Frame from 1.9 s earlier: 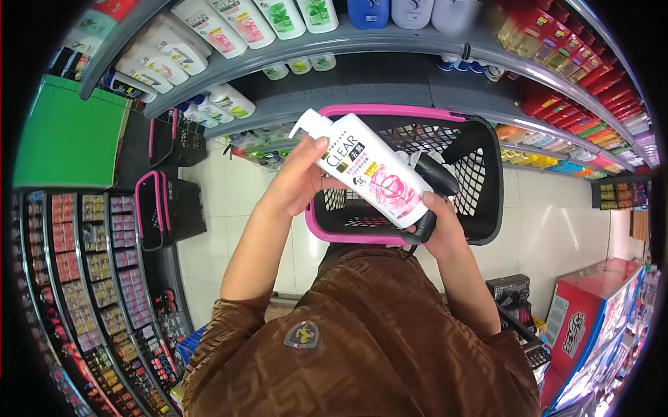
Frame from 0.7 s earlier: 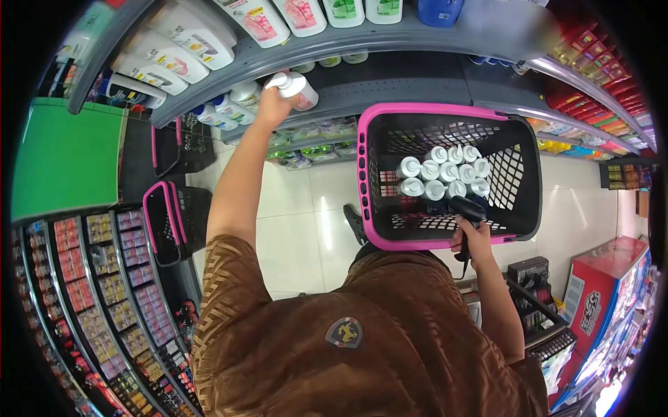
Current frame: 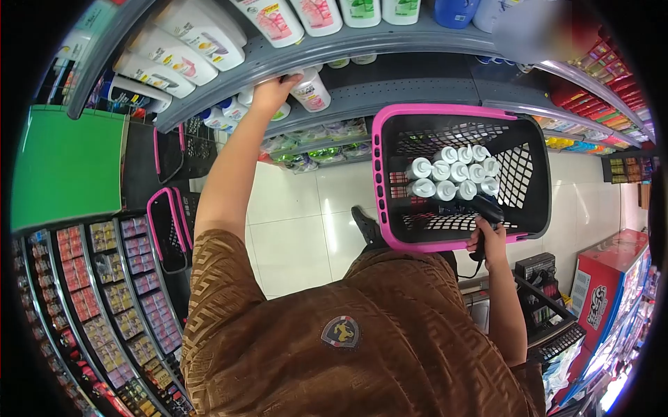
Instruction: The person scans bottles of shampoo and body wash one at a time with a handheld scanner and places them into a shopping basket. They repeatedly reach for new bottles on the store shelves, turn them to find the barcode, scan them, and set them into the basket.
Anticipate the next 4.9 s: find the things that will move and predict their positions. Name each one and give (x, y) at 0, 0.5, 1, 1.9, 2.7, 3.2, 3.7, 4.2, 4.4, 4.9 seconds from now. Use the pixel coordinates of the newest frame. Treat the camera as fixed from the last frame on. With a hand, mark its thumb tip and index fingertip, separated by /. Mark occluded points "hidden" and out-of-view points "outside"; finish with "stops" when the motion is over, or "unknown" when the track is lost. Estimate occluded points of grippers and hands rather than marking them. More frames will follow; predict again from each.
white CLEAR pump bottle with pink label: (309, 90) (297, 92) stops
black handheld barcode scanner: (487, 210) (488, 211) (488, 211) (487, 210) (492, 210) (523, 206) (515, 183) (453, 180) stops
left hand: (300, 75)/(290, 63) (288, 76)/(275, 61) (288, 76)/(272, 64) (284, 76)/(270, 63) (430, 174)/(432, 160) (430, 202)/(424, 180) (497, 203)/(489, 196) (469, 186)/(468, 188) stops
right hand: (478, 218)/(477, 224) (478, 218)/(478, 224) (479, 218)/(478, 222) (479, 217)/(479, 223) (484, 219)/(482, 227) (516, 212)/(514, 219) (510, 205)/(506, 197) (493, 202)/(493, 192) (492, 190)/(495, 181) (491, 189)/(489, 178)

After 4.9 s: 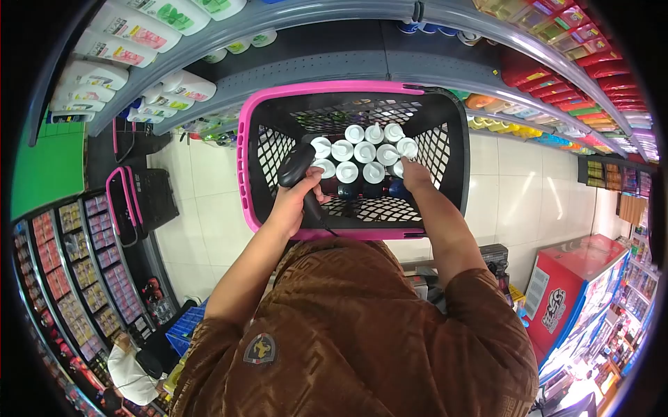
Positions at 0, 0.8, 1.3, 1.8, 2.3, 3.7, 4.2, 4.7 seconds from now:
black handheld barcode scanner: (296, 166) (309, 159) (274, 183) (247, 264) (206, 283) (169, 206) (155, 203) (164, 229)
white CLEAR pump bottle with green label: (400, 168) (396, 184) (365, 153) (360, 202) (297, 214) (211, 205) (191, 135) (223, 71)
left hand: (317, 177)/(321, 173) (323, 168)/(340, 163) (328, 209)/(307, 161) (262, 299)/(260, 269) (206, 310)/(208, 288) (173, 245)/(189, 201) (169, 210)/(170, 196) (176, 236)/(177, 222)
right hand: (405, 173)/(405, 161) (463, 164)/(454, 169) (399, 163)/(396, 137) (394, 181)/(315, 171) (314, 197)/(243, 180) (186, 177)/(198, 164) (175, 138)/(185, 124) (197, 60)/(209, 37)

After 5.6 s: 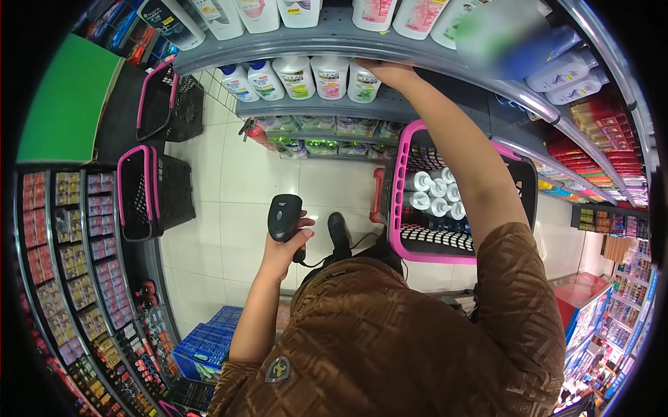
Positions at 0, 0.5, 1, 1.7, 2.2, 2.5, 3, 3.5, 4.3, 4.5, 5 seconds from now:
black handheld barcode scanner: (284, 217) (282, 213) (423, 256) (494, 260) (482, 264) (458, 273) (494, 255) (526, 232) (531, 236) (533, 236) (520, 215)
blue CLEAR pump bottle: hidden hidden (472, 227) (472, 227) (472, 227) (472, 227) (472, 227) (472, 227) (474, 221) (498, 239) (506, 233)
left hand: (310, 232)/(304, 213) (313, 227)/(307, 209) (414, 270)/(426, 246) (497, 283)/(502, 259) (495, 290)/(490, 266) (478, 287)/(468, 262) (471, 299)/(478, 277) (456, 228)/(453, 222) (475, 238)/(474, 228) (492, 245)/(492, 235) (520, 216)/(517, 206)
right hand: (354, 62)/(362, 40) (356, 120)/(366, 104) (382, 258)/(375, 245) (472, 276)/(474, 278) (475, 286)/(466, 280) (466, 304)/(463, 267) (493, 275)/(492, 262) (519, 245)/(520, 241) (522, 245)/(524, 240) (523, 244)/(525, 242) (524, 226)/(510, 221)

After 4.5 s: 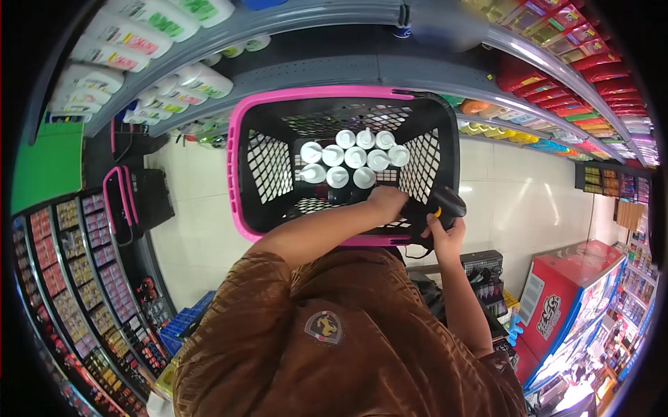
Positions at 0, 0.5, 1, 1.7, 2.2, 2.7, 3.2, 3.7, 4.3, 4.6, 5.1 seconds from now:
black handheld barcode scanner: (449, 203) (380, 176) (279, 186) (195, 255) (188, 260) (187, 259) (194, 263) (201, 269) (197, 259) (197, 229) (209, 225)
blue CLEAR pump bottle: (408, 210) (314, 208) (220, 196) (166, 208) (167, 213) (170, 209) (170, 214) (173, 222) (173, 221) (167, 211) (160, 209)
left hand: (399, 218)/(401, 204) (267, 186)/(273, 172) (169, 161)/(189, 157) (153, 177)/(173, 181) (152, 182)/(176, 187) (151, 183)/(180, 180) (149, 185)/(178, 183) (152, 191)/(184, 194) (144, 198)/(178, 185) (149, 198)/(172, 184) (118, 183)/(146, 166)
right hand: (429, 216)/(435, 213) (381, 192)/(372, 186) (257, 237)/(282, 189) (193, 270)/(194, 254) (194, 277)/(191, 262) (192, 273)/(189, 259) (198, 275)/(197, 260) (206, 284)/(205, 266) (194, 277)/(193, 255) (183, 259)/(194, 217) (190, 256)/(211, 216)

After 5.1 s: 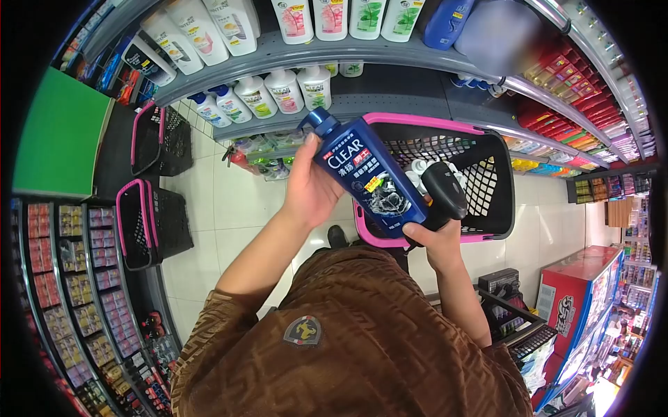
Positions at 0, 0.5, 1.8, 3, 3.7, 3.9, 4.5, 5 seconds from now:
black handheld barcode scanner: (444, 192) (460, 205) (479, 222) hidden (481, 223) (482, 224) (496, 223) (509, 218)
blue CLEAR pump bottle: (371, 176) (389, 192) (377, 85) (349, 89) stops
left hand: (307, 133)/(353, 129) (339, 129)/(370, 137) (382, 94)/(386, 75) (355, 76)/(357, 61) (351, 72)/(355, 55) (352, 73)/(355, 55) (407, 182)/(411, 172) (418, 228)/(424, 215)
right hand: (406, 228)/(426, 190) (427, 240)/(445, 198) (458, 227)/(463, 223) unknown

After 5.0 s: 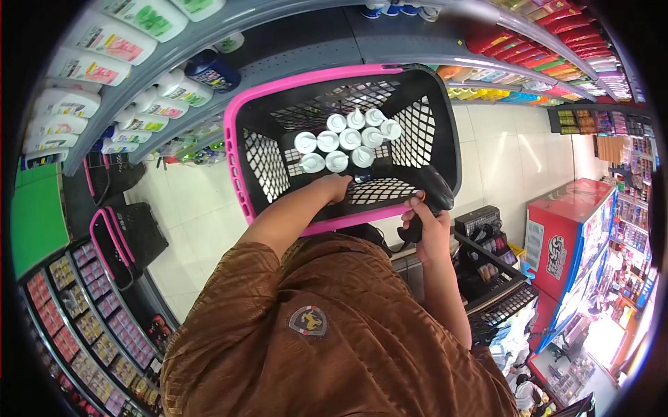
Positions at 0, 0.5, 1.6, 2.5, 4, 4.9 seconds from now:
black handheld barcode scanner: (435, 189) (440, 165) (450, 168) (454, 182) (419, 266) (437, 208)
black CLEAR pump bottle with red label: (342, 186) (342, 191) (385, 171) (381, 170) (365, 195) (369, 169)
left hand: (341, 197)/(350, 179) (332, 201)/(337, 185) (301, 128)/(307, 116) (408, 195)/(377, 149) (329, 142)/(399, 151) (368, 157)/(356, 136)
right hand: (415, 201)/(417, 196) (424, 178)/(424, 173) (420, 203)/(428, 172) (412, 214)/(427, 170) (416, 287)/(417, 244) (409, 242)/(423, 200)

